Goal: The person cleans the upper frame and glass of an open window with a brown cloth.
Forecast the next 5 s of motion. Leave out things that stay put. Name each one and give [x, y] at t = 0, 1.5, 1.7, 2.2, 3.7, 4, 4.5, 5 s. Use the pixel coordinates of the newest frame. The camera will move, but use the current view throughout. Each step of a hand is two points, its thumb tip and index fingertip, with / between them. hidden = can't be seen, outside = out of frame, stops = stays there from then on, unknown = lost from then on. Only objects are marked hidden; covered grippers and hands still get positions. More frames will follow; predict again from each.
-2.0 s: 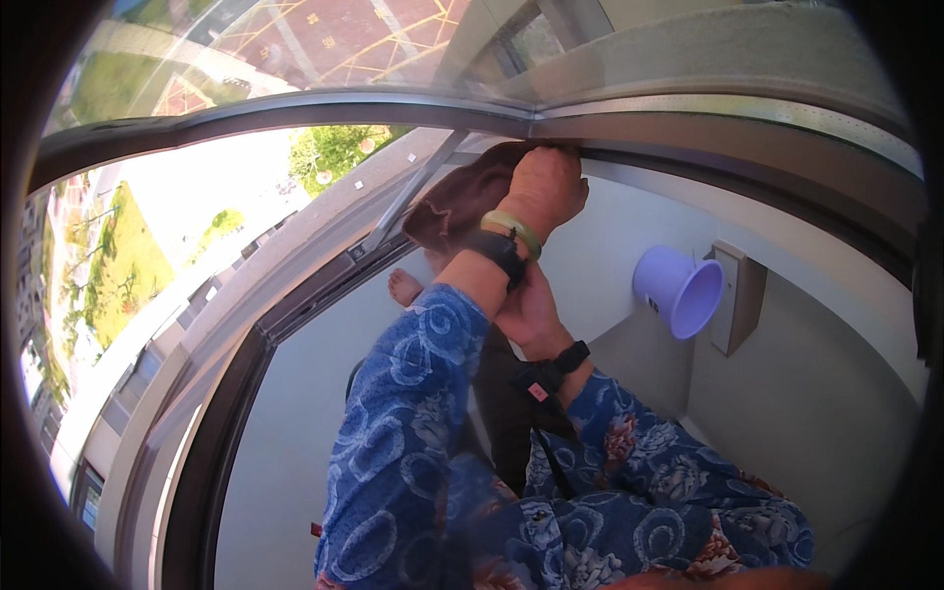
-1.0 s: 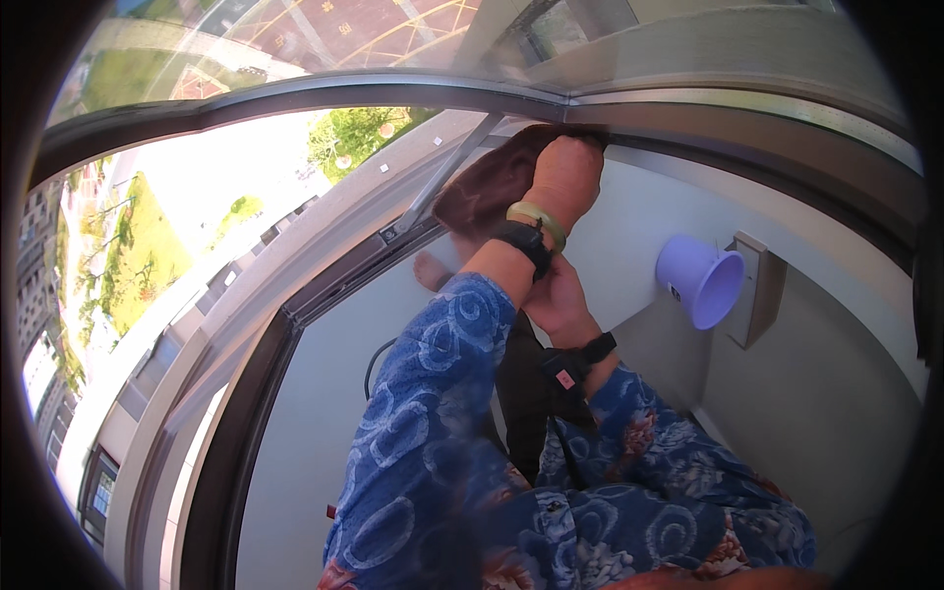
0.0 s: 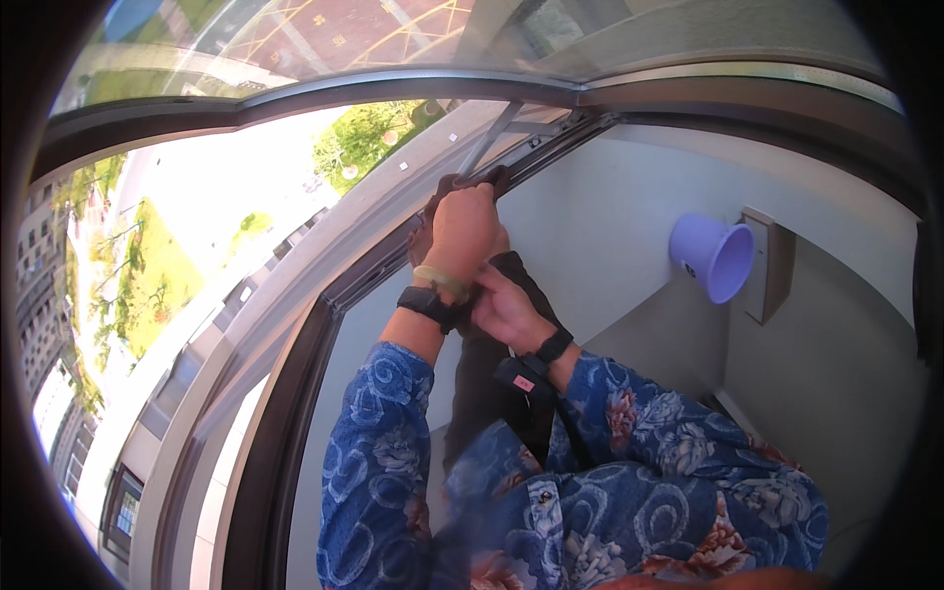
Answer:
brown cleaning cloth: [440, 204] [343, 238] [352, 238] [413, 235] [495, 164] [493, 165] [484, 173] [447, 204]
left hand: [488, 204]/[484, 204] [276, 243]/[279, 221] [278, 247]/[294, 214] [370, 180]/[376, 168] [587, 142]/[579, 137] [575, 149]/[566, 145] [540, 178]/[529, 171] [453, 223]/[442, 221]
right hand: [478, 263]/[456, 254] [404, 232]/[382, 220] [415, 219]/[395, 216] [440, 236]/[424, 233] [562, 205]/[542, 195] [552, 208]/[533, 198] [539, 219]/[520, 209] [460, 241]/[443, 237]

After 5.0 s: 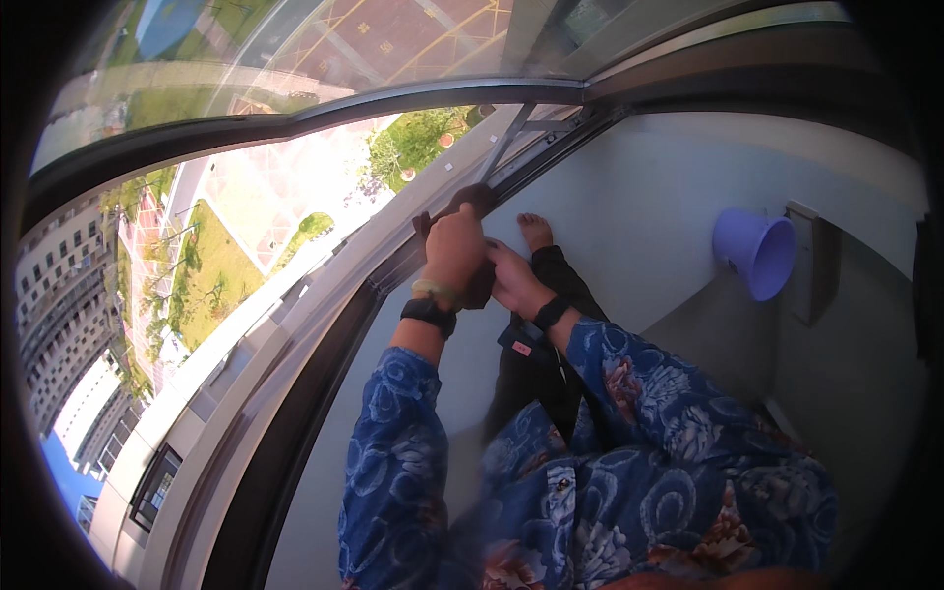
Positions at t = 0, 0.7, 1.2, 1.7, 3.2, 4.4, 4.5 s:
brown cleaning cloth: [469, 206] [353, 221] [380, 186] [409, 202] [414, 293] [398, 241] [396, 233]
left hand: [475, 223]/[465, 221] [361, 234]/[361, 235] [342, 230]/[343, 216] [348, 272]/[347, 256] [391, 333]/[392, 317] [415, 280]/[412, 262] [422, 280]/[419, 264]
right hand: [481, 239]/[466, 236] [371, 257]/[358, 252] [407, 154]/[389, 150] [464, 153]/[447, 152] [399, 266]/[395, 275] [379, 201]/[381, 195] [373, 198]/[373, 196]

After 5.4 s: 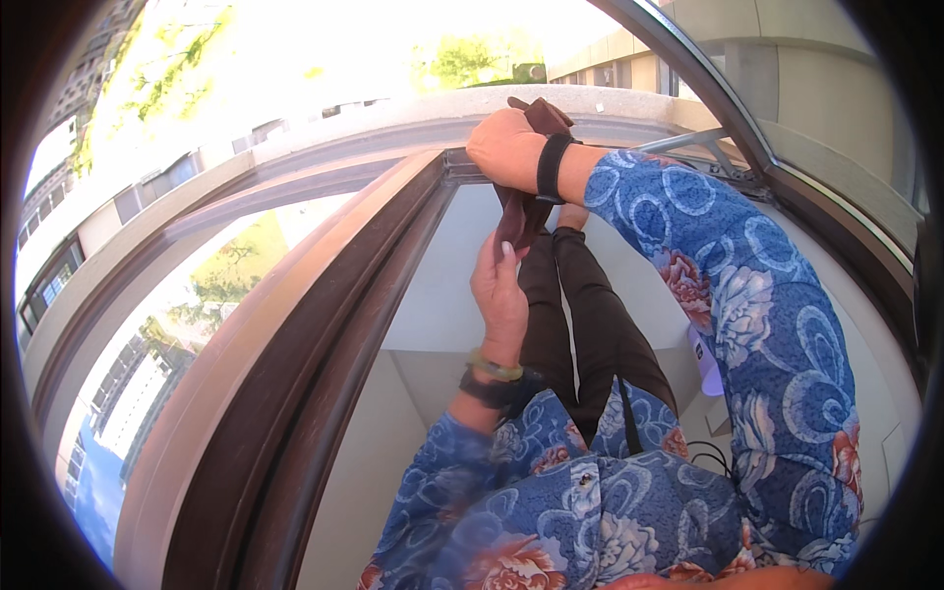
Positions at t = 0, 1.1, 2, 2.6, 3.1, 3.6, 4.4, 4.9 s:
brown cleaning cloth: [521, 206] [520, 167] [542, 180] [546, 170] [569, 61] [521, 165] [551, 170] [574, 55]
left hand: [505, 244]/[506, 220] [487, 172]/[476, 165] [511, 162]/[502, 180] [519, 145]/[521, 166] [515, 73]/[512, 62] [489, 173]/[486, 170] [543, 152]/[540, 168] [520, 65]/[515, 51]
right hand: [501, 165]/[498, 159] [546, 157]/[553, 147] [537, 157]/[537, 154] [550, 150]/[558, 148] [601, 43]/[605, 42] [556, 161]/[559, 151] [558, 155]/[563, 154] [621, 49]/[627, 57]

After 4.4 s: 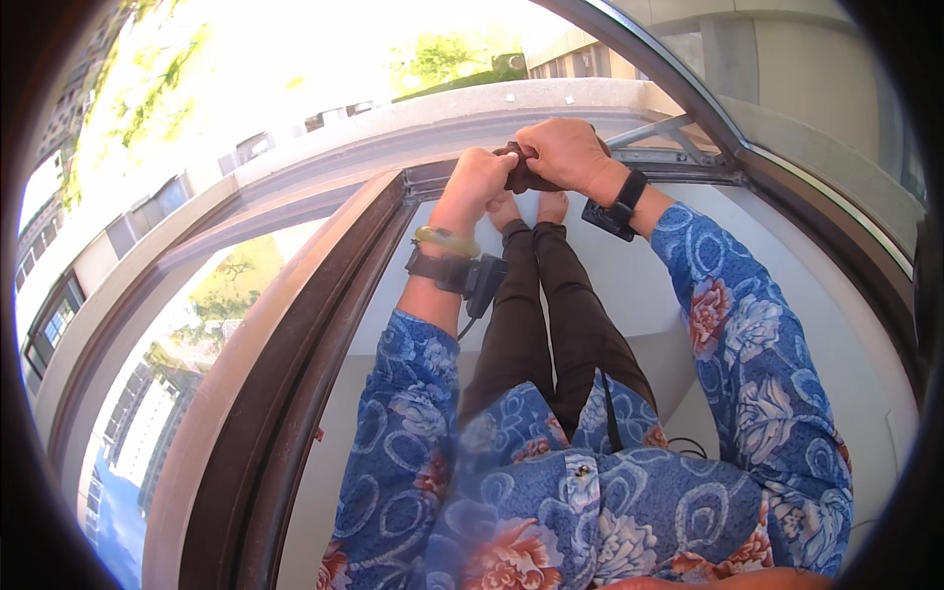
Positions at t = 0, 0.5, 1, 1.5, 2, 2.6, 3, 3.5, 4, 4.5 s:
brown cleaning cloth: [524, 173] [532, 61] [511, 156] [496, 157] [530, 96] [663, 224] [681, 241] [683, 261] [681, 279] hidden
left hand: [515, 156]/[512, 172] [479, 77]/[475, 63] [471, 179]/[471, 175] [504, 178]/[500, 185] [490, 73]/[487, 63] [501, 193]/[469, 194] [521, 188]/[498, 185] [516, 165]/[536, 167] [515, 168]/[523, 167] [512, 168]/[520, 168]
right hand: [530, 157]/[535, 156] [579, 50]/[587, 56] [550, 171]/[544, 170] [524, 174]/[531, 177] [520, 67]/[503, 69] [699, 213]/[671, 193] [708, 231]/[693, 211] [716, 253]/[694, 233] [713, 270]/[695, 254] unknown

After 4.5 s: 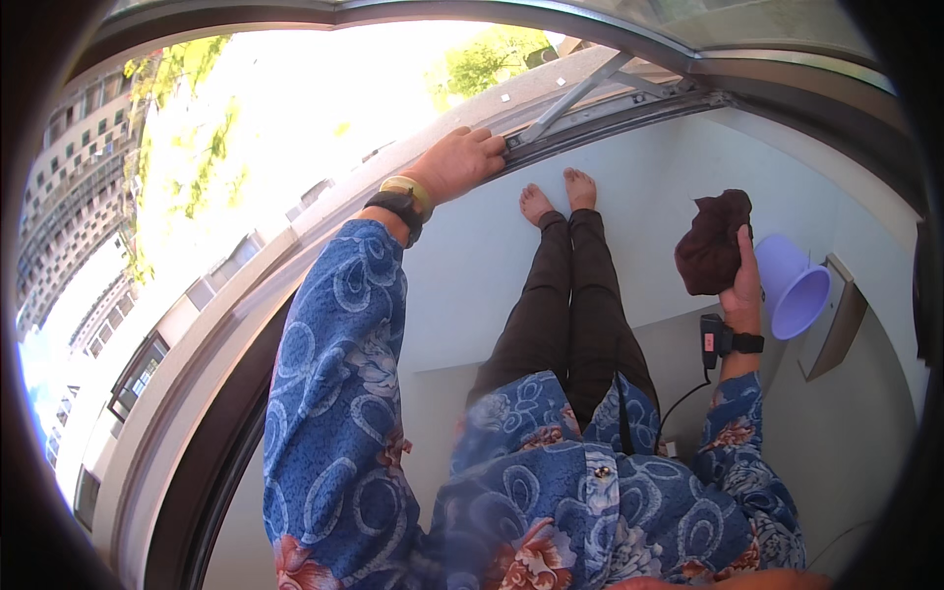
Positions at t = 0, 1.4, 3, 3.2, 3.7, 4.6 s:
left hand: [487, 168]/[494, 166] [485, 168]/[494, 168] [466, 131]/[470, 126] [485, 170]/[488, 168] stops

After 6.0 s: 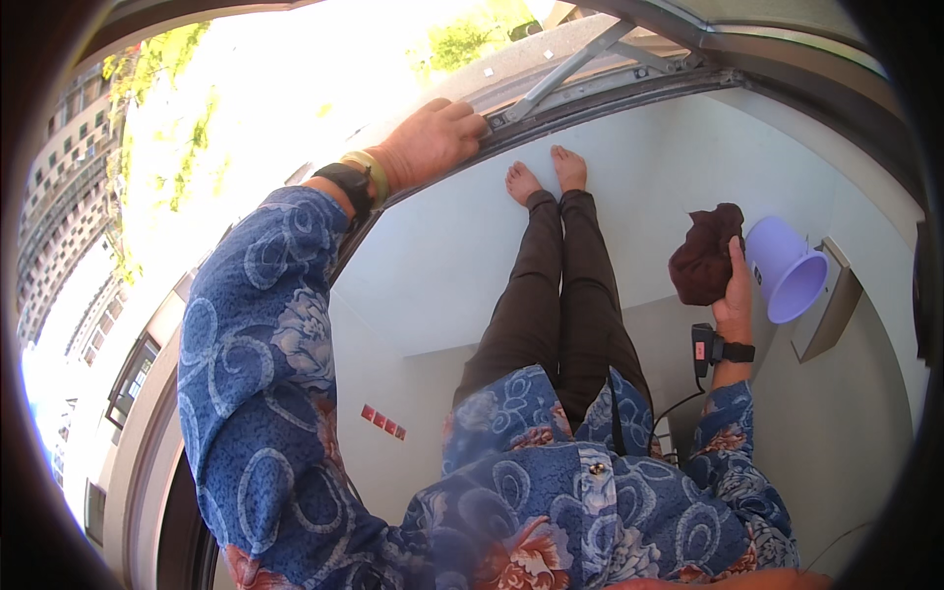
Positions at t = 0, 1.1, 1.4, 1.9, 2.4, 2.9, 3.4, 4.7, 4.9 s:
brown cleaning cloth: [704, 255] [701, 256] [701, 255] [703, 255] [699, 257] [694, 258] [697, 256] [625, 88] [575, 113]
left hand: [461, 151]/[467, 148] [452, 155]/[452, 153] [454, 156]/[456, 152] [451, 133]/[465, 112] [448, 154]/[471, 115] [453, 146]/[464, 118] [454, 152]/[460, 149] [433, 124]/[409, 114] [436, 124]/[417, 117]

